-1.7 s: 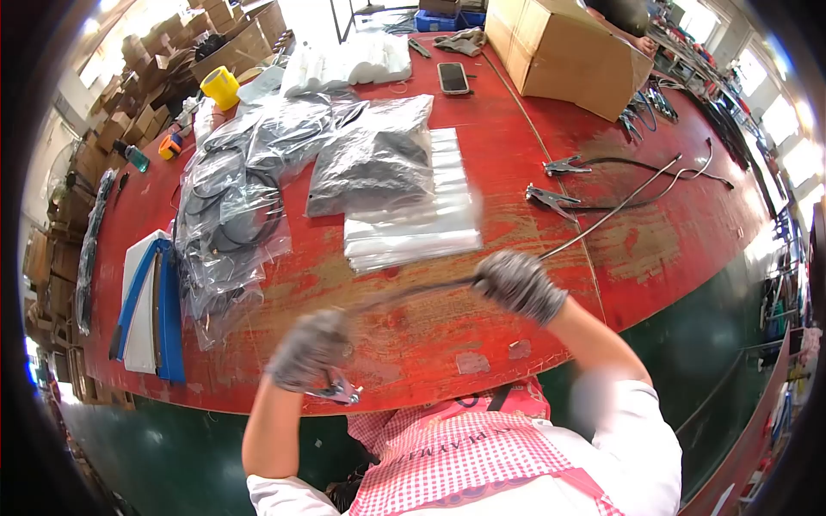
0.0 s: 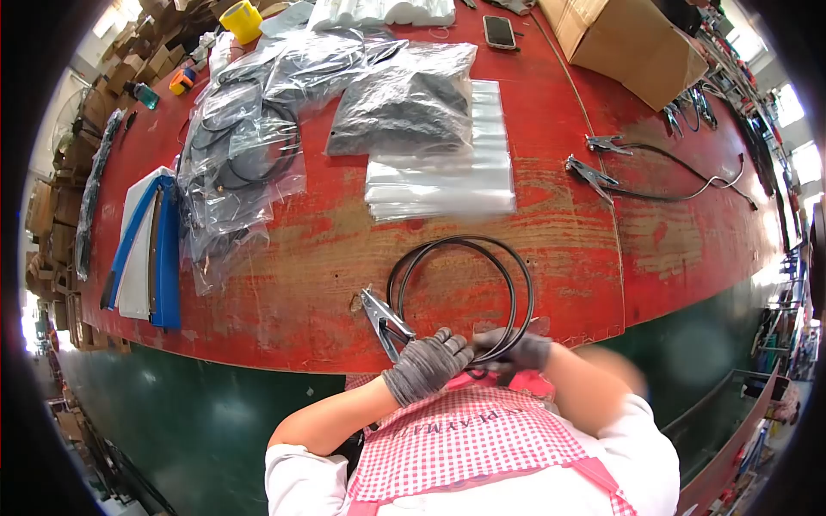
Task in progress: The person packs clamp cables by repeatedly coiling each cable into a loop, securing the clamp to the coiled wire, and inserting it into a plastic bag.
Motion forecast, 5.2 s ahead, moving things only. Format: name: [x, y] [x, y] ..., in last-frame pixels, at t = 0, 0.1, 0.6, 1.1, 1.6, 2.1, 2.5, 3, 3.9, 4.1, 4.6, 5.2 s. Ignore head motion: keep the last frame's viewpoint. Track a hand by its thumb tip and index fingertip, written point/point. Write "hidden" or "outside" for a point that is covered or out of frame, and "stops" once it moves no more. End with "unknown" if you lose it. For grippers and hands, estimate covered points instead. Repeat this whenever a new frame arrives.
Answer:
black cable with metal clamp: [454, 299] [451, 305] [421, 308] [428, 310] [429, 305] [441, 322] [460, 326] [455, 331] stops
clear plastic bag: hidden hidden hidden hidden hidden hidden [445, 173] [447, 160] [454, 196] [452, 188] [452, 197] [458, 203]
left hand: [459, 373]/[464, 352] [454, 380]/[460, 359] [399, 371]/[386, 355] [438, 294]/[421, 267] [434, 286]/[425, 262] [431, 293]/[402, 267] [453, 294]/[433, 266] [413, 268]/[409, 258] [435, 253]/[421, 236] [441, 219]/[436, 205] [474, 267]/[472, 250] [411, 250]/[419, 239]
right hand: [479, 353]/[474, 355] [515, 320]/[512, 326] [466, 271]/[454, 238] [464, 267]/[447, 238] [464, 268]/[446, 237] [481, 295]/[468, 267] [458, 183]/[463, 176] [449, 151]/[453, 156] [477, 222]/[479, 213] [476, 232]/[472, 217] [449, 267]/[434, 249] [492, 251]/[489, 243]

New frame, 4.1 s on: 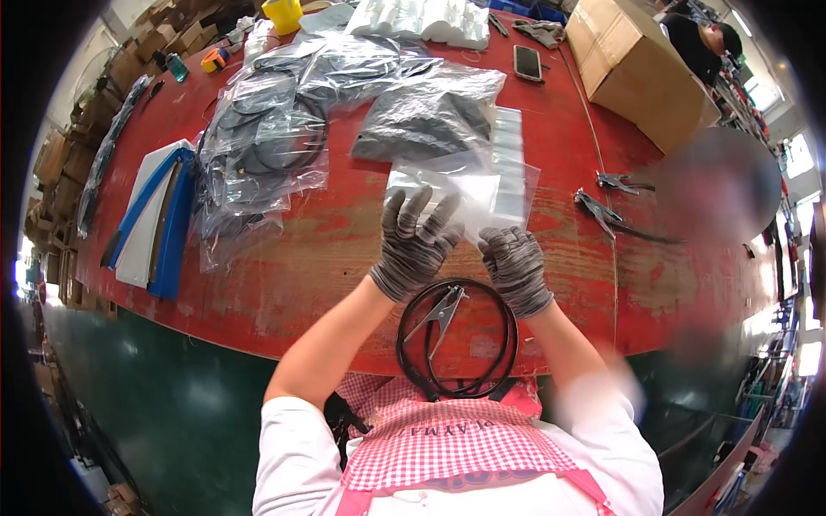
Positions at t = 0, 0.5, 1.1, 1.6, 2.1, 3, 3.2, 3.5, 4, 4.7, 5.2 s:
black cable with metal clamp: [457, 338] [457, 338] [457, 338] [457, 338] [457, 338] [441, 326] [430, 347] [372, 252] [282, 135] stops
black cable with metal clamp: [645, 235] [645, 235] [645, 235] [645, 235] [645, 235] [645, 235] [645, 235] [645, 235] [645, 235] [688, 216] [690, 254]
clear plastic bag: [465, 206] [463, 216] [467, 222] [466, 217] [462, 216] [441, 310] [442, 332] [375, 225] [279, 143] stops
left hand: [458, 231]/[457, 217] [481, 282]/[481, 265] [423, 258]/[432, 249] [482, 266]/[485, 247] [413, 241]/[403, 231] [388, 398]/[394, 387] [277, 394]/[276, 370] [216, 184]/[224, 179] [364, 274]/[368, 264] [457, 325]/[465, 312] [455, 307]/[465, 277]
right hand: [488, 248]/[486, 234] [457, 279]/[445, 260] [498, 269]/[496, 261] [522, 274]/[512, 258] [523, 270]/[517, 243] [507, 371]/[498, 359] [586, 320]/[566, 279] [435, 97]/[417, 98] [433, 256]/[428, 245] [590, 226]/[594, 222] [529, 304]/[530, 295]

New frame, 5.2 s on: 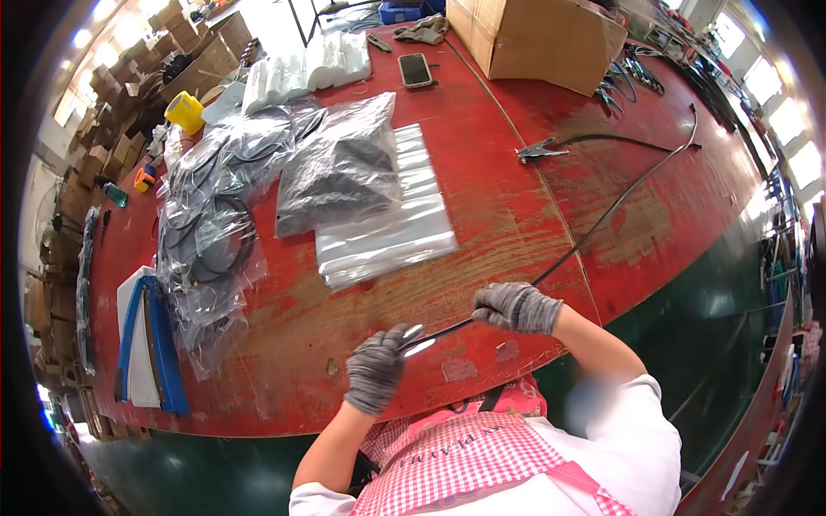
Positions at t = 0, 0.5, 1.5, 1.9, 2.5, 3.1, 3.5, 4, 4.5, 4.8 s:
black cable with metal clamp: [568, 254] [433, 302] [256, 335] [403, 348] [401, 361] [384, 368] [393, 364] [406, 365] [413, 373] [413, 375]
left hand: [405, 348]/[402, 319] [277, 340]/[281, 359] [181, 351]/[196, 368] [449, 405]/[446, 376] [430, 415]/[439, 401] [372, 402]/[326, 385] [392, 367]/[353, 344] [402, 345]/[367, 321] [398, 353]/[370, 332] [366, 349]/[353, 339]
right hand: [475, 320]/[476, 308] [477, 285]/[489, 277] [484, 261]/[489, 256] [404, 372]/[394, 378] [464, 307]/[467, 288] [430, 308]/[422, 295] [432, 310]/[422, 296] [434, 320]/[426, 307] [378, 242]/[383, 234] [382, 233]/[387, 226]

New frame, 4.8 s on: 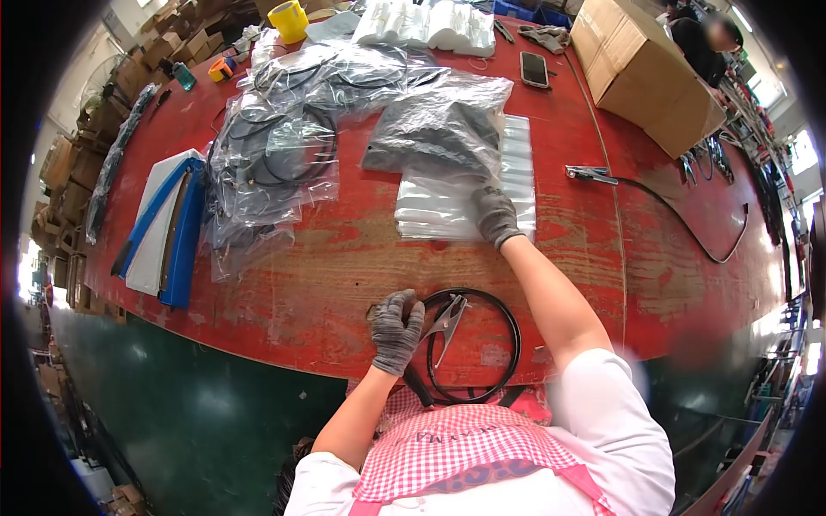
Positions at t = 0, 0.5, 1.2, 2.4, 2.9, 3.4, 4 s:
black cable with metal clamp: [465, 346] [465, 346] [465, 346] [465, 346] [457, 347] [432, 337] [445, 350]
clear plastic bag: [461, 204] [468, 218] [464, 228] [478, 278] [466, 262] [422, 256] [434, 293]
left hand: [422, 307]/[411, 293] [445, 258]/[450, 263] [437, 264]/[437, 243] [395, 352]/[399, 341] [401, 322]/[393, 320] [377, 335]/[378, 341] [389, 378]/[384, 379]
right hand: [469, 203]/[476, 198] [460, 268]/[467, 256] [489, 257]/[490, 249] [528, 353]/[520, 331] [518, 340]/[511, 318] [488, 327]/[485, 313] [501, 366]/[500, 349]

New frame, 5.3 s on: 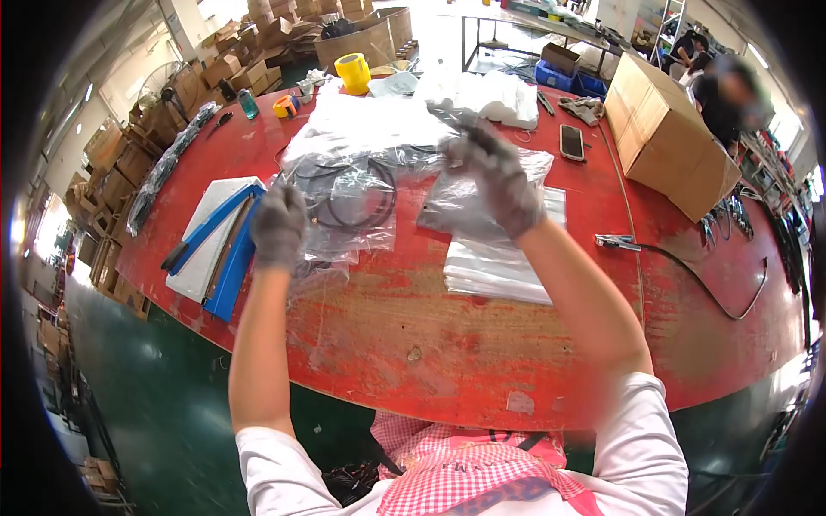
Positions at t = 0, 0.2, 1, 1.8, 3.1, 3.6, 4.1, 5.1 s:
black cable with metal clamp: [378, 153] [368, 129] stops
black cable with metal clamp: [687, 268] [687, 268] [678, 287] [610, 329] [519, 352] [381, 311] [498, 376] [477, 374]
left hand: [291, 186]/[286, 194] [381, 308]/[376, 303] [433, 350]/[434, 340] [460, 343]/[459, 346] [460, 344]/[462, 351] [307, 288]/[315, 314] [500, 422]/[513, 407] [447, 409]/[415, 378]
right hand: [452, 163]/[444, 148] [496, 284]/[492, 279] [599, 269]/[600, 264] [556, 324]/[560, 316] [489, 385]/[500, 368] [564, 344]/[569, 346] [477, 424]/[472, 423] [523, 348]/[522, 332]

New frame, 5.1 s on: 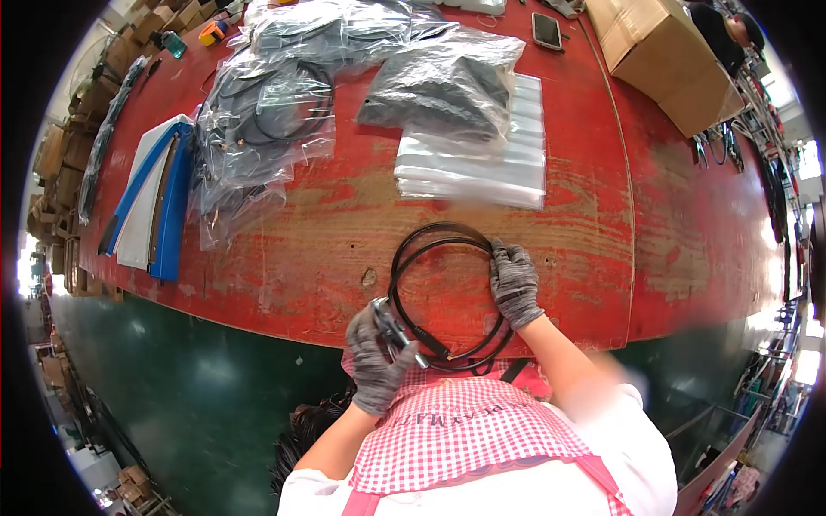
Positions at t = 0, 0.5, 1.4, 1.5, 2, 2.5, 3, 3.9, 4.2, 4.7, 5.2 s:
black cable with metal clamp: [445, 297] [455, 293] [473, 313] [474, 314] [474, 316] [470, 318] [470, 318] [470, 318] [460, 316] [424, 312] [341, 246]
clear plastic bag: hidden hidden [465, 161] [465, 161] [466, 157] [469, 179] [481, 183] [482, 241] [454, 269] [407, 284] [353, 258]
left hand: [413, 346]/[370, 312] [457, 271]/[441, 233] [463, 282]/[447, 249] [456, 286]/[437, 255] [451, 280]/[439, 252] [448, 222]/[451, 227] [442, 216]/[437, 206] [403, 300]/[404, 288] [408, 334]/[405, 327] [372, 361]/[372, 357] [343, 358]/[341, 347]
right hand: [498, 262]/[496, 242] [496, 262]/[495, 241] [478, 169]/[487, 161] [478, 166]/[487, 160] [482, 153]/[489, 154] [477, 200]/[483, 199] [488, 228]/[490, 220] [538, 325]/[518, 304] [516, 334]/[505, 306] [473, 342]/[454, 319] [457, 289]/[445, 262]

